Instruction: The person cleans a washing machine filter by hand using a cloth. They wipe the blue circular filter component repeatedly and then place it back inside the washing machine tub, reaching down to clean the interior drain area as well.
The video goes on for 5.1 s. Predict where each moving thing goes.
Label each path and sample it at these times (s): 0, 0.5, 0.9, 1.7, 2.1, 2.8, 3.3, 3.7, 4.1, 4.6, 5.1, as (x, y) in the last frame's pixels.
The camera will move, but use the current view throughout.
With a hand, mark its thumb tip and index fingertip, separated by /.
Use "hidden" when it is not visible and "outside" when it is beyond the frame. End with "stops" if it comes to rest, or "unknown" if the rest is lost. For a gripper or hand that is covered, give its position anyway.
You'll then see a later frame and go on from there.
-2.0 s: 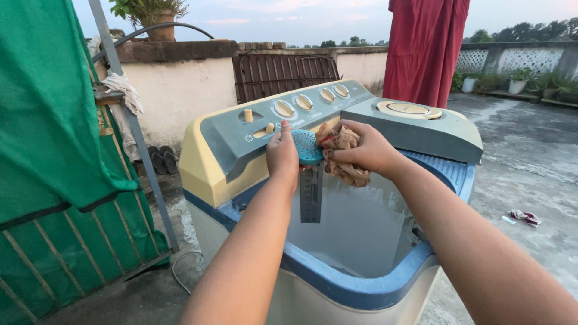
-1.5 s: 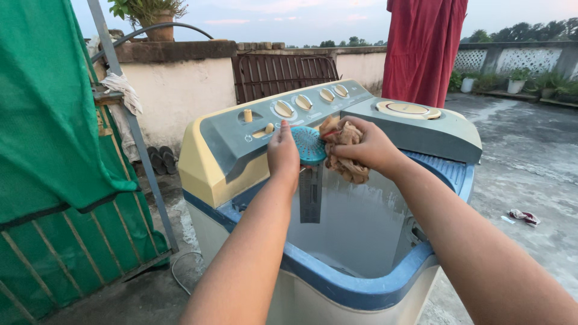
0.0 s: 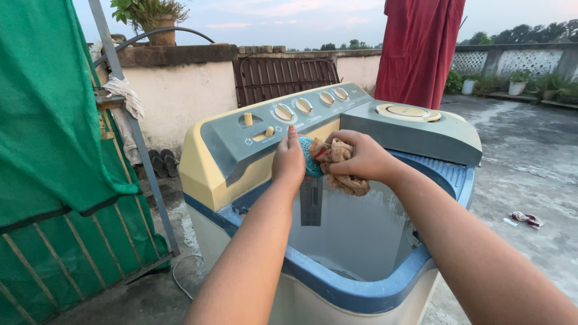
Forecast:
round blue plastic filter: (311, 158) (318, 166) (318, 170) (324, 179) (320, 183) (321, 186) (319, 180) (326, 186) (316, 175) (328, 185) (314, 172)
left hand: (291, 127)/(302, 139) (305, 127)/(315, 141) (304, 124)/(312, 141) (309, 127)/(322, 157) (303, 128)/(316, 162) (306, 131)/(318, 168) (304, 127)/(312, 157) (319, 133)/(326, 162) (301, 126)/(305, 157) (322, 133)/(327, 166) (299, 122)/(298, 135)
right hand: (332, 170)/(328, 149) (334, 164)/(334, 146) (332, 166)/(329, 151) (334, 167)/(330, 152) (334, 175)/(324, 162) (334, 178)/(323, 164) (334, 171)/(326, 159) (336, 169)/(330, 156) (335, 175)/(328, 163) (338, 167)/(334, 154) (332, 174)/(323, 162)

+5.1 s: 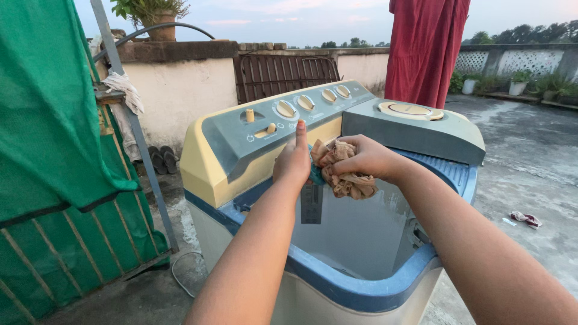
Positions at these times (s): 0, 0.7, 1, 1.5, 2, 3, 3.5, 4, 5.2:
round blue plastic filter: (315, 171) (313, 161) (321, 179) (313, 161) (319, 165) (310, 158) (312, 158) (320, 163) (323, 171)
left hand: (301, 120)/(299, 133) (295, 119)/(300, 141) (312, 123)/(320, 154) (296, 116)/(298, 137) (309, 129)/(311, 134) (290, 131)/(294, 138) (291, 131)/(296, 138) (307, 134)/(307, 136) (313, 139)/(318, 145)
right hand: (334, 172)/(325, 160) (336, 170)/(331, 158) (335, 168)/(328, 156) (336, 170)/(333, 155) (339, 164)/(338, 148) (337, 170)/(333, 156) (338, 168)/(334, 154) (341, 164)/(339, 150) (339, 163)/(337, 148)

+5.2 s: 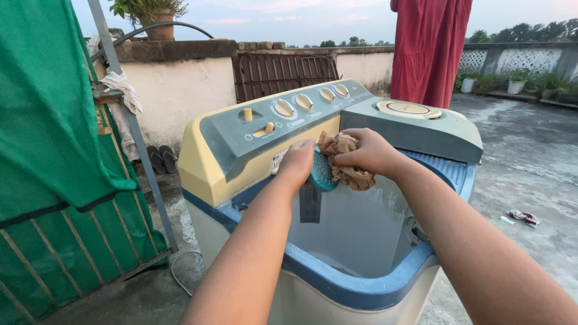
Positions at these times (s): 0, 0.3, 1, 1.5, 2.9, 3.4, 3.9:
round blue plastic filter: (321, 171) (316, 167) (314, 169) (319, 173) (315, 179) (319, 185) (323, 188)
left hand: (311, 139)/(316, 145) (303, 137)/(305, 141) (299, 136)/(299, 141) (306, 142)/(310, 151) (301, 133)/(305, 149) (308, 134)/(312, 156) (314, 137)/(325, 162)
right hand: (337, 162)/(335, 147) (336, 167)/(331, 155) (334, 173)/(326, 162) (336, 170)/(330, 158) (334, 175)/(323, 165) (334, 175)/(324, 162) (335, 172)/(326, 160)

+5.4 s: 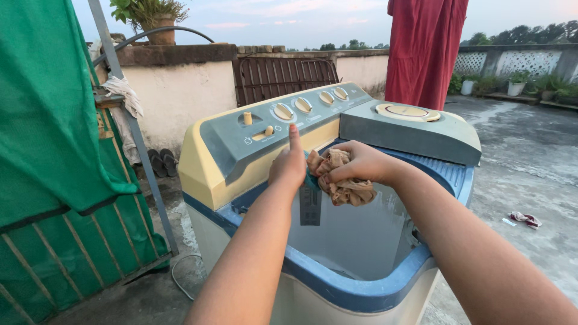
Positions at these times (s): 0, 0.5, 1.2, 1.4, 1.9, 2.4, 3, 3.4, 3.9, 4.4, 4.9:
round blue plastic filter: (311, 178) (324, 188) (312, 181) (319, 187) (311, 167) (314, 162) (310, 155) (313, 155) (318, 162) (317, 165) (319, 173)
crumpled tan cloth: (340, 177) (345, 169) (340, 179) (343, 173) (343, 175) (345, 168) (343, 172) (345, 164) stops
left hand: (292, 126)/(296, 152) (316, 133)/(317, 154) (300, 127)/(301, 149) (314, 128)/(311, 153) (299, 123)/(299, 141) (306, 126)/(302, 141) (298, 123)/(296, 137) (299, 121)/(301, 135) (306, 125)/(306, 136) (303, 126)/(306, 138) (302, 127)/(317, 148)
right hand: (331, 181)/(321, 171) (336, 170)/(332, 159) (333, 182)/(320, 174) (334, 175)/(323, 166) (333, 177)/(326, 169) (335, 170)/(333, 157) (333, 173)/(327, 162) (334, 165)/(333, 153) (336, 164)/(335, 150) (334, 166)/(333, 154) (334, 166)/(332, 154)

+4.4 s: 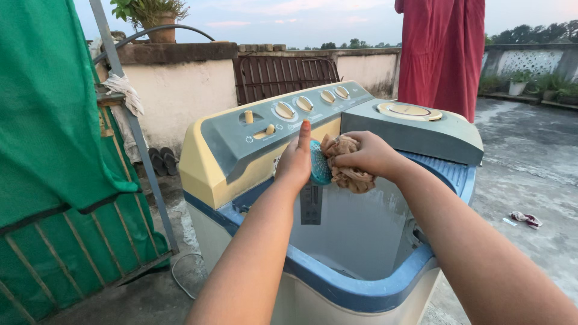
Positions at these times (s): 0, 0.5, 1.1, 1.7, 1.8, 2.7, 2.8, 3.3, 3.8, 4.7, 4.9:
round blue plastic filter: (319, 162) (321, 171) (324, 178) (311, 157) (312, 152) (311, 151) (308, 150) (307, 146) (313, 154) (311, 152) (316, 157)
crumpled tan cloth: (347, 163) (346, 163) (347, 164) (348, 175) (352, 174) (347, 158) (345, 163) (345, 168) (346, 146) stops
left hand: (305, 123)/(308, 136) (304, 124)/(319, 146) (319, 129)/(321, 144) (299, 118)/(298, 135) (299, 121)/(302, 143) (309, 120)/(294, 144) (299, 118)/(293, 144) (290, 126)/(305, 147) (301, 133)/(314, 155) (297, 132)/(313, 154) (304, 135)/(314, 155)
right hand: (336, 164)/(335, 152) (336, 164)/(334, 152) (336, 164)/(333, 153) (337, 176)/(333, 168) (338, 175)/(337, 164) (334, 158)/(328, 142) (333, 164)/(324, 146) (334, 169)/(324, 151) (338, 143)/(336, 124) (336, 150)/(333, 133) (337, 146)/(336, 134)

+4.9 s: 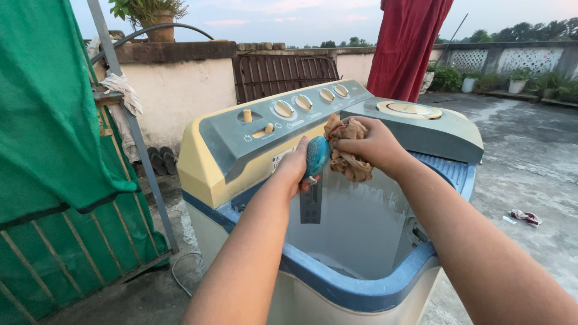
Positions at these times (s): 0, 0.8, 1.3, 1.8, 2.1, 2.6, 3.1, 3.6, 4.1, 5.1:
crumpled tan cloth: (347, 148) (347, 149) (348, 149) (342, 158) (344, 156) (346, 154) (347, 154) (345, 156) (344, 159) (344, 162)
left hand: (304, 136)/(314, 156) (312, 137)/(319, 163) (333, 129)/(329, 140) (306, 123)/(335, 149) (304, 122)/(332, 144) (310, 124)/(334, 144) (313, 124)/(331, 142) (309, 126)/(326, 139) (306, 125)/(321, 138) (309, 128)/(325, 144)
right hand: (338, 147)/(336, 134) (338, 147)/(334, 136) (337, 143)/(336, 132) (330, 160)/(325, 143) (335, 155)/(332, 141) (336, 154)/(333, 140) (338, 153)/(334, 140) (335, 156)/(332, 144) (333, 159)/(333, 147) (334, 163)/(332, 147)

